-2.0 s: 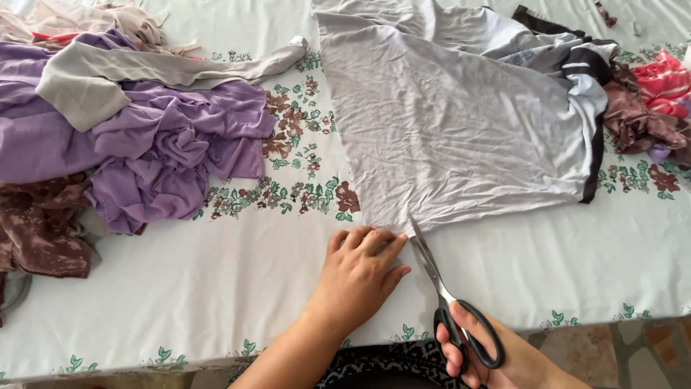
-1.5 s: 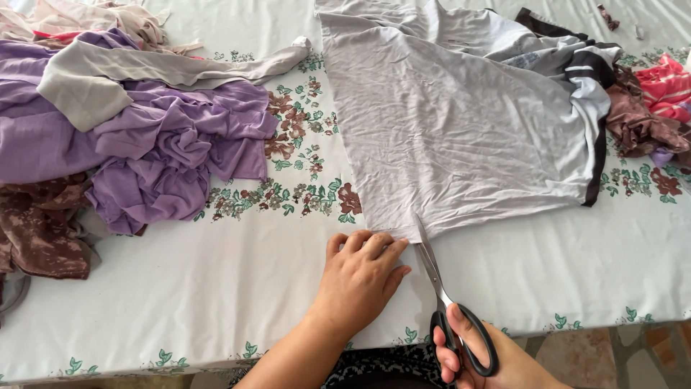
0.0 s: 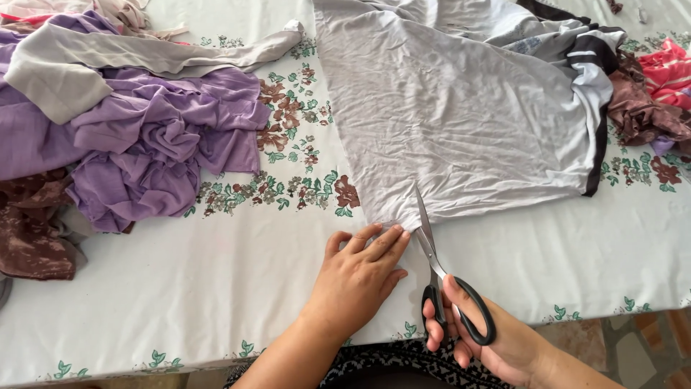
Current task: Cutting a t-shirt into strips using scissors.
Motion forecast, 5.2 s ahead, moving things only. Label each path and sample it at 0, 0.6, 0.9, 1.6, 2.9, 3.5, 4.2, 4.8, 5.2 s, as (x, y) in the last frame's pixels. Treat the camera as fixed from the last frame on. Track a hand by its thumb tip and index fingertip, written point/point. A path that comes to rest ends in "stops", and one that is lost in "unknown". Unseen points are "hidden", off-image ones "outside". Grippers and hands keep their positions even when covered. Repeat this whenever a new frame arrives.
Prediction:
black-handled scissors: (439, 272) (439, 276) (431, 257) (439, 241) (426, 219) (420, 211) (417, 199) (414, 186) (401, 166)
left hand: (404, 271)/(406, 232) (405, 273)/(404, 235) (405, 273)/(405, 236) (405, 272)/(405, 233) (419, 269)/(407, 240) (416, 276)/(406, 250) (421, 292)/(413, 237) (420, 292)/(413, 238) (429, 297)/(429, 236)
right hand: (450, 272)/(428, 314) (447, 272)/(433, 316) (438, 255)/(422, 299) (444, 231)/(436, 282) (434, 210)/(424, 261) (427, 199)/(421, 247) (426, 184)/(417, 234) (422, 169)/(412, 225) (405, 157)/(403, 201)

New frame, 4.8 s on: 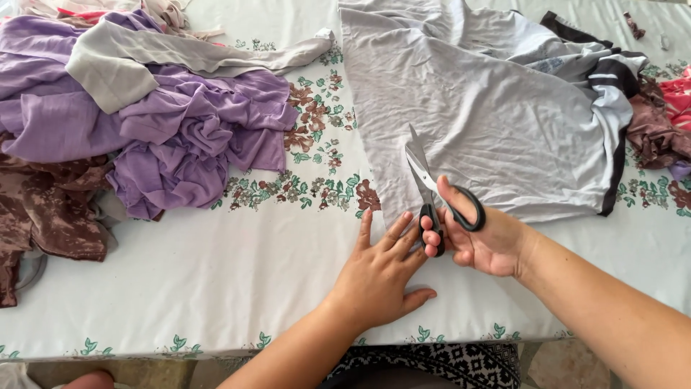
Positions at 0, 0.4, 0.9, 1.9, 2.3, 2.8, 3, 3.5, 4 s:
black-handled scissors: (434, 190) (422, 170) (416, 152) (408, 128) (557, 133) (594, 266) (621, 286) (508, 310) (450, 241)
light grey t-shirt with black trim: (484, 117) (484, 117) (484, 117) (484, 117) (484, 117) (493, 157) (499, 170) (495, 172) (486, 167)
left hand: (434, 293)/(430, 240) (442, 299)/(445, 239) (441, 300)/(447, 246) (439, 297)/(446, 245) (441, 301)/(447, 249) (432, 388)/(442, 338) (419, 330)/(431, 301) (418, 316)/(413, 274) (432, 317)/(432, 262)
right hand: (443, 174)/(430, 228) (427, 161)/(421, 204) (418, 144)/(414, 185) (406, 119)/(411, 154) (552, 137)/(519, 160) (547, 278)/(556, 273) (565, 298)/(570, 292) (497, 344)/(496, 335) (480, 245)/(445, 284)

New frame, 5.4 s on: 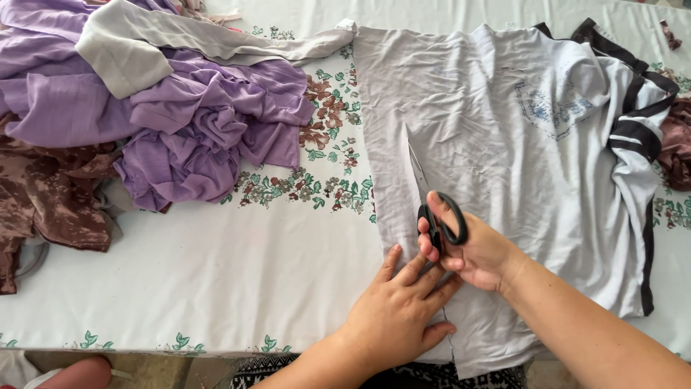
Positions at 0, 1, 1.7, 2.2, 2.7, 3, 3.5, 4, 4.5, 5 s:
black-handled scissors: (429, 198) (408, 134) (405, 108) (400, 85) (391, 81) (391, 51) (394, 32) (394, 47) (477, 12) (633, 257)
light grey fabric strip: hidden hidden hidden hidden hidden hidden hidden (390, 160) (390, 160) (216, 11)
left hand: (451, 328)/(456, 274) (451, 324)/(457, 273) (450, 326)/(457, 276) (447, 327)/(455, 277) (446, 328)/(454, 278) (448, 329)/(456, 281) (449, 331)/(459, 283) (446, 329)/(454, 278) (433, 305)/(432, 247) (253, 115)/(233, 43)
right hand: (436, 191)/(422, 227) (413, 126)/(404, 169) (408, 95)/(400, 140) (408, 64)/(389, 117) (398, 58)/(390, 104) (400, 25)/(385, 78) (404, 2)/(384, 57) (405, 10)/(388, 61) outside/(455, 38) (605, 256)/(593, 268)

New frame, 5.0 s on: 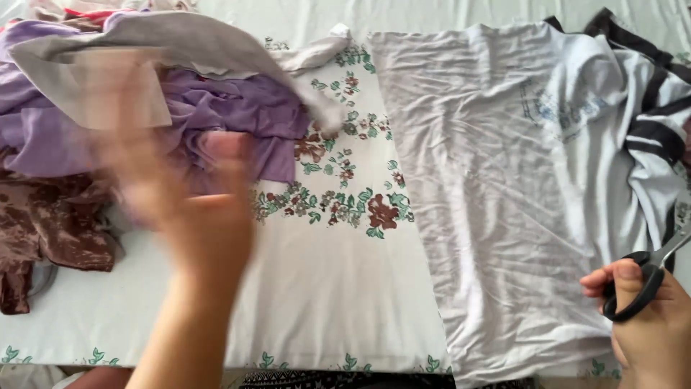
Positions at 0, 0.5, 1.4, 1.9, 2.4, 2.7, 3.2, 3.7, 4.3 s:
black-handled scissors: (653, 265) (686, 270) (606, 186) (519, 373) (487, 346) (485, 347) (489, 340) (488, 343) (483, 313)
light grey t-shirt with black trim: (524, 178) (526, 171) (510, 145) (517, 152) (516, 161) (513, 156) stops
light grey fabric strip: (200, 38) (192, 57) stops
left hand: (232, 146)/(195, 87) (485, 130)/(470, 79) (443, 215)/(451, 159) (430, 288)/(420, 282) (423, 291)/(416, 287) (444, 330)/(446, 286) stops
right hand: (622, 264)/(609, 276) (639, 270)/(657, 270) (594, 205)/(617, 200) outside (503, 355)/outside (498, 357)/outside (502, 341)/(479, 382) (494, 349)/outside (495, 312)/(481, 358)

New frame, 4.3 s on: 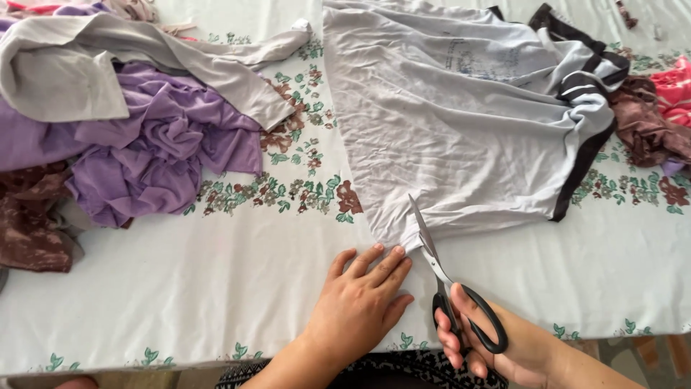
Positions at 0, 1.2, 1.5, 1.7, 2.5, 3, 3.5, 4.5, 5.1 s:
black-handled scissors: (446, 283) (445, 282) (450, 276) (457, 270) (450, 264) (439, 256) (455, 260) (437, 244) (431, 215)
left hand: (408, 295)/(405, 258) (410, 294)/(408, 253) (407, 293)/(409, 247) (416, 290)/(412, 228) (425, 286)/(420, 236) (423, 289)/(419, 240) (425, 287)/(420, 236) (401, 265)/(420, 236) (399, 270)/(415, 247)
right hand: (456, 280)/(446, 327) (453, 280)/(448, 323) (461, 268)/(451, 315) (471, 257)/(459, 316) (455, 256)/(438, 310) (447, 253)/(446, 297) (469, 251)/(449, 309) (448, 237)/(433, 289) (441, 206)/(434, 256)

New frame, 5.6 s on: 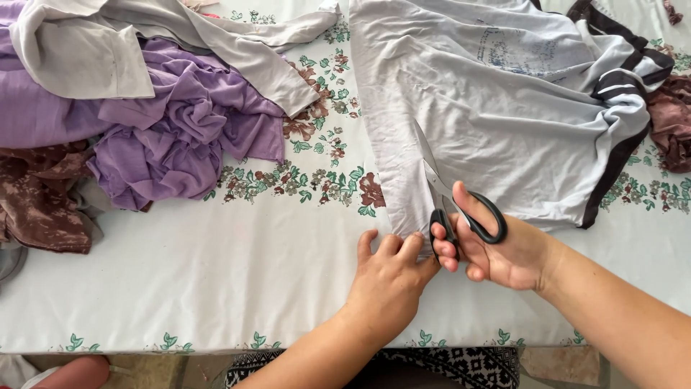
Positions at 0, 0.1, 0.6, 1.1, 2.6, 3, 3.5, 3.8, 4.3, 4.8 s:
black-handled scissors: (449, 201) (445, 193) (431, 171) (425, 171) (522, 206) (606, 213) (609, 284) (498, 283) (465, 237) (439, 202)
light grey t-shirt with black trim: (494, 117) (494, 117) (494, 117) (494, 117) (494, 117) (513, 140) (497, 173) stops
left hand: (418, 274)/(438, 256) (418, 274)/(441, 254) (419, 275)/(444, 248) (420, 274)/(444, 247) (419, 278)/(447, 245) (439, 294)/(442, 261) (394, 218)/(415, 209) (416, 233)/(422, 192) (412, 238)/(421, 200) (418, 245)/(425, 205)
right hand: (458, 182)/(443, 236) (453, 176)/(440, 230) (439, 157)/(420, 212) (427, 155)/(424, 200) (526, 183)/(488, 220) (566, 236)/(576, 232) (575, 309)/(579, 273) (539, 309)/(468, 308) (498, 246)/(456, 280) (457, 207)/(432, 236)

